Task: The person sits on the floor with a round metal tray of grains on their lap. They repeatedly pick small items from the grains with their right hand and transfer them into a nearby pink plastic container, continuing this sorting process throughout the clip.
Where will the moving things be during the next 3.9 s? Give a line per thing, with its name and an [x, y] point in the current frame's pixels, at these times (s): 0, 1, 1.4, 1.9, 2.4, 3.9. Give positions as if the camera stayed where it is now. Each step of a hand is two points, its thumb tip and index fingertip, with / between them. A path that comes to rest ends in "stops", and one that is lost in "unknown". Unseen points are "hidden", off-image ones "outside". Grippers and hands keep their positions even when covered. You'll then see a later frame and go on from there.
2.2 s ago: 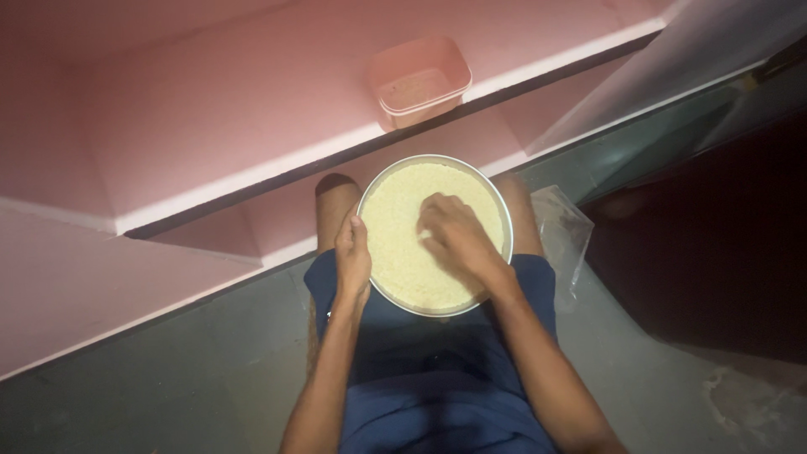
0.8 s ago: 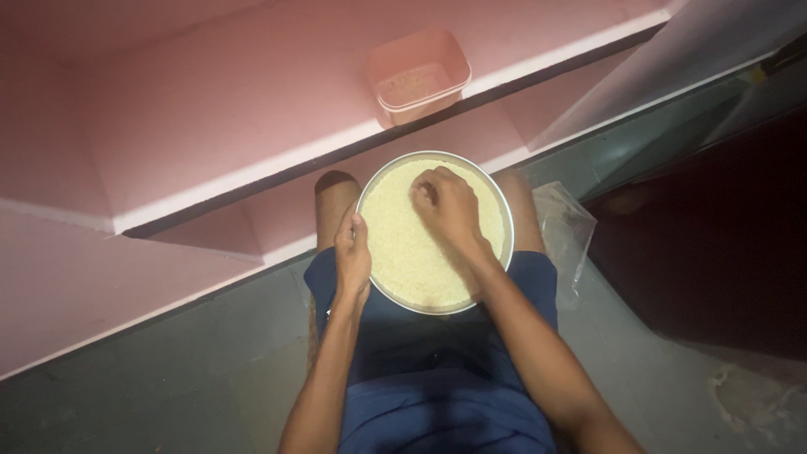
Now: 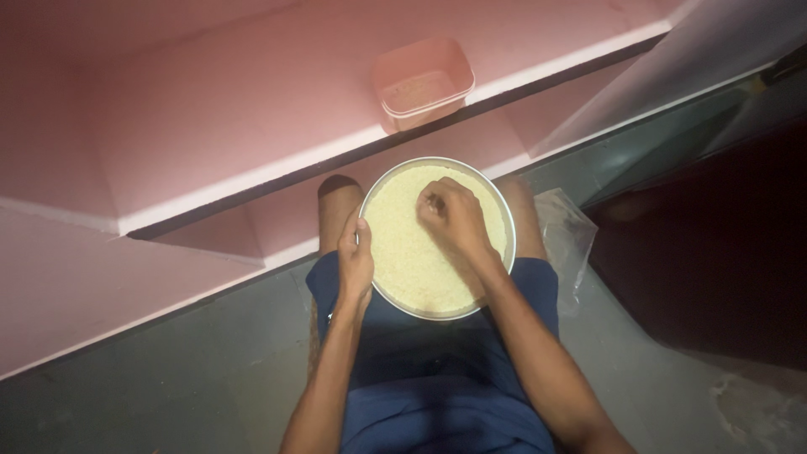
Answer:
right hand: [422, 205]/[423, 201] [428, 201]/[426, 195] [431, 77]/[434, 73] [433, 61]/[424, 51] [437, 206]/[438, 203] [426, 233]/[423, 215]

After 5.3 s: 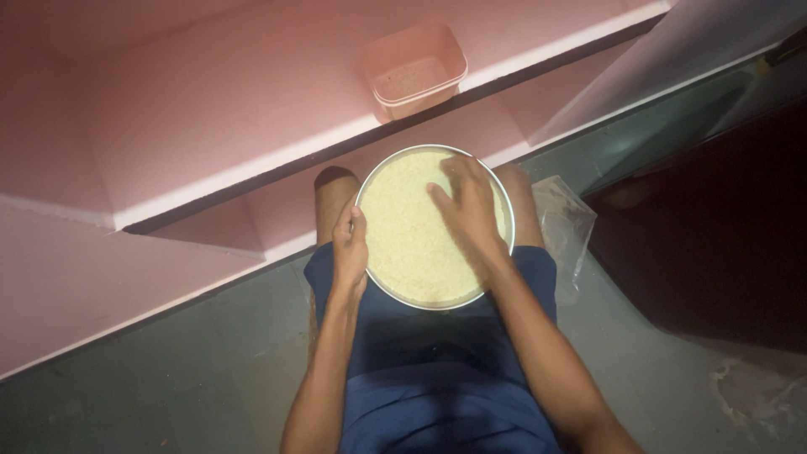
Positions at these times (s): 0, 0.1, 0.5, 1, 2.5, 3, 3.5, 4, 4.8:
round metal tray of grains: [435, 227] [434, 227] [435, 225] [435, 226] [428, 237] [426, 243] [421, 217] [425, 219] [440, 233]
left hand: [358, 206]/[365, 191] [358, 206]/[365, 191] [355, 206]/[364, 190] [359, 206]/[367, 191] [352, 208]/[363, 199] [321, 189]/[368, 191] [300, 240]/[341, 223] [340, 235]/[356, 223] [359, 217]/[375, 214]
right hand: [430, 187]/[442, 164] [418, 186]/[430, 159] [378, 230]/[374, 204] [436, 221]/[452, 188] [490, 179]/[497, 175] [484, 183]/[476, 196] [491, 172]/[478, 187] [499, 177]/[489, 192] [427, 179]/[439, 154]

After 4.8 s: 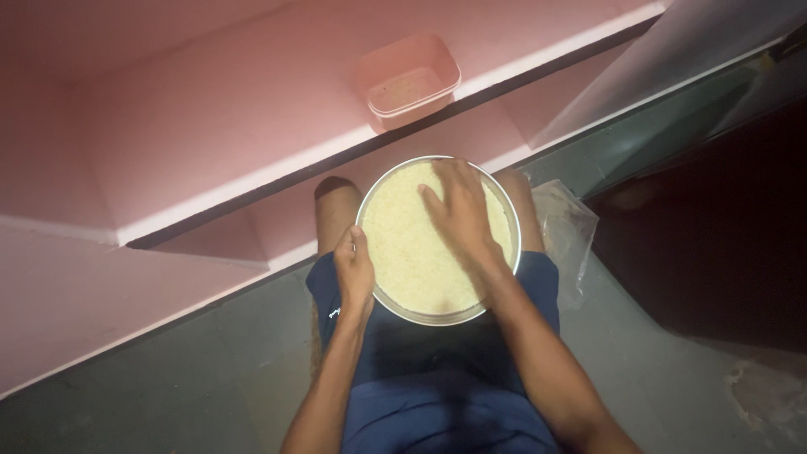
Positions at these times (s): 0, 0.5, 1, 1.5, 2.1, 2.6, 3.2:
right hand: [422, 188]/[434, 163] [399, 236]/[400, 225] [425, 213]/[445, 180] [439, 230]/[442, 222] [447, 211]/[442, 197] [404, 238]/[394, 208] [433, 217]/[434, 213]

